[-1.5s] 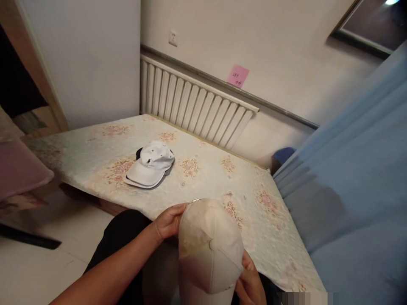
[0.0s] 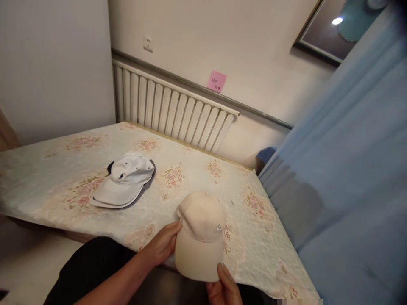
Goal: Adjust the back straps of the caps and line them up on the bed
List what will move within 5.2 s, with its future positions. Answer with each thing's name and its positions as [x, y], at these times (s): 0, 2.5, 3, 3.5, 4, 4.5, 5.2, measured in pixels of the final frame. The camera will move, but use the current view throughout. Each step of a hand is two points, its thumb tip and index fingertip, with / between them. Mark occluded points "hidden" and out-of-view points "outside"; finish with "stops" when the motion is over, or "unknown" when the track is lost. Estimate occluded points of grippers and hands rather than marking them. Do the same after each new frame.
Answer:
beige baseball cap: [201, 234] hidden [227, 189] [227, 189] stops
left hand: [184, 224]/[190, 225] [169, 221]/[171, 214] [169, 221]/[171, 215] [169, 221]/[171, 215] [169, 221]/[171, 215] [167, 223]/[171, 216] [166, 225]/[170, 218]

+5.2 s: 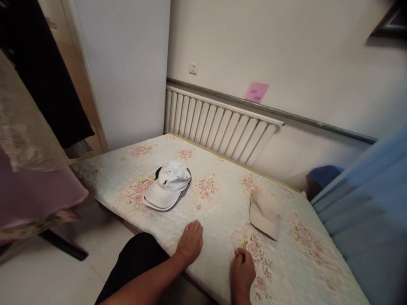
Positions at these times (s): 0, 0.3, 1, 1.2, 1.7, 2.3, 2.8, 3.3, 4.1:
white baseball cap: [169, 184] [169, 184] [169, 184] [169, 184] [168, 183] [169, 183] [170, 180] [174, 169] [208, 193]
left hand: [199, 236]/[203, 230] [197, 238]/[203, 233] [160, 208]/[159, 211] [154, 206]/[153, 208] [153, 203]/[154, 204] [155, 199]/[154, 200] [158, 193]/[156, 194] [165, 179]/[161, 180] [197, 204]/[195, 203]

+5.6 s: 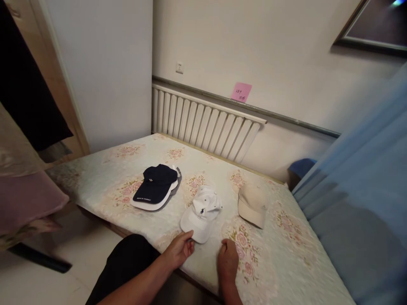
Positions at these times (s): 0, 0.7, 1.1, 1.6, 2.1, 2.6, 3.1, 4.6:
white baseball cap: [202, 213] [205, 217] [207, 222] [208, 221] [211, 221] [214, 221] [226, 223] [218, 247]
left hand: [194, 231]/[191, 230] [202, 239]/[199, 239] [206, 251]/[205, 260] [190, 233]/[189, 231] [200, 230]/[196, 231] [207, 231]/[208, 227] [205, 234]/[204, 244] [186, 237]/[187, 236]
right hand: [227, 245]/[222, 243] [224, 245]/[221, 242] [224, 251]/[222, 245] [223, 251]/[221, 246] [224, 251]/[220, 246] [220, 255]/[221, 242] [234, 252]/[227, 259] unknown

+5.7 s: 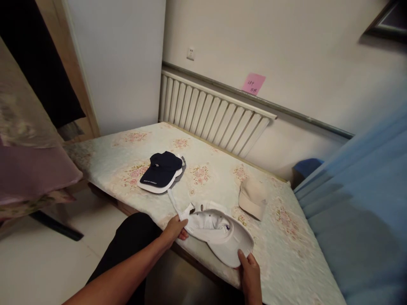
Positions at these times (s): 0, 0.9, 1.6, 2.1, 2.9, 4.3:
left hand: [189, 220]/[188, 219] [190, 219]/[188, 220] [189, 220]/[188, 219] [184, 220]/[182, 226] [211, 219]/[215, 214] [213, 232]/[215, 221]

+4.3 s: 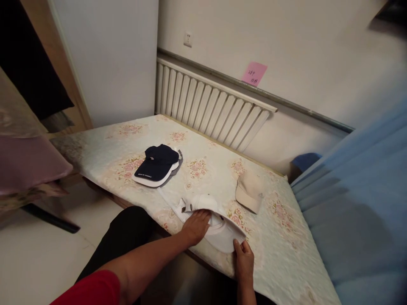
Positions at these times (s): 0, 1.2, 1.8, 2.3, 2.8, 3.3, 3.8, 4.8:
white baseball cap: [213, 221] [204, 218] [209, 218] [205, 217] [206, 218] [204, 217] [205, 218] [215, 224]
left hand: [209, 225]/[211, 214] [207, 224]/[212, 216] [211, 225]/[212, 216] [210, 228]/[212, 217] [206, 229]/[210, 219] [207, 229]/[210, 218] [204, 230]/[208, 218] [199, 238]/[203, 223]
right hand: [235, 240]/[234, 239] [210, 238]/[214, 233] [214, 236]/[217, 228] [211, 235]/[213, 229] unknown

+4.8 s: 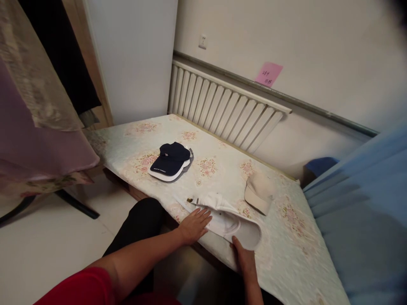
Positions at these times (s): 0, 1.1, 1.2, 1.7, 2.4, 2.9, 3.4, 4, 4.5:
left hand: [208, 231]/[213, 218] [192, 228]/[200, 216] [192, 228]/[199, 216] [187, 222]/[194, 214] [187, 221]/[194, 213] [186, 215]/[189, 216] [189, 211]/[187, 207] [198, 206]/[196, 207] [197, 207]/[195, 211]
right hand: [235, 235]/[242, 229] [236, 252]/[235, 258] [234, 253]/[233, 258] [219, 237]/[216, 232] [198, 230]/[195, 218] [199, 230]/[195, 217] [199, 231]/[195, 217] [199, 231]/[195, 217] [217, 224]/[221, 222]

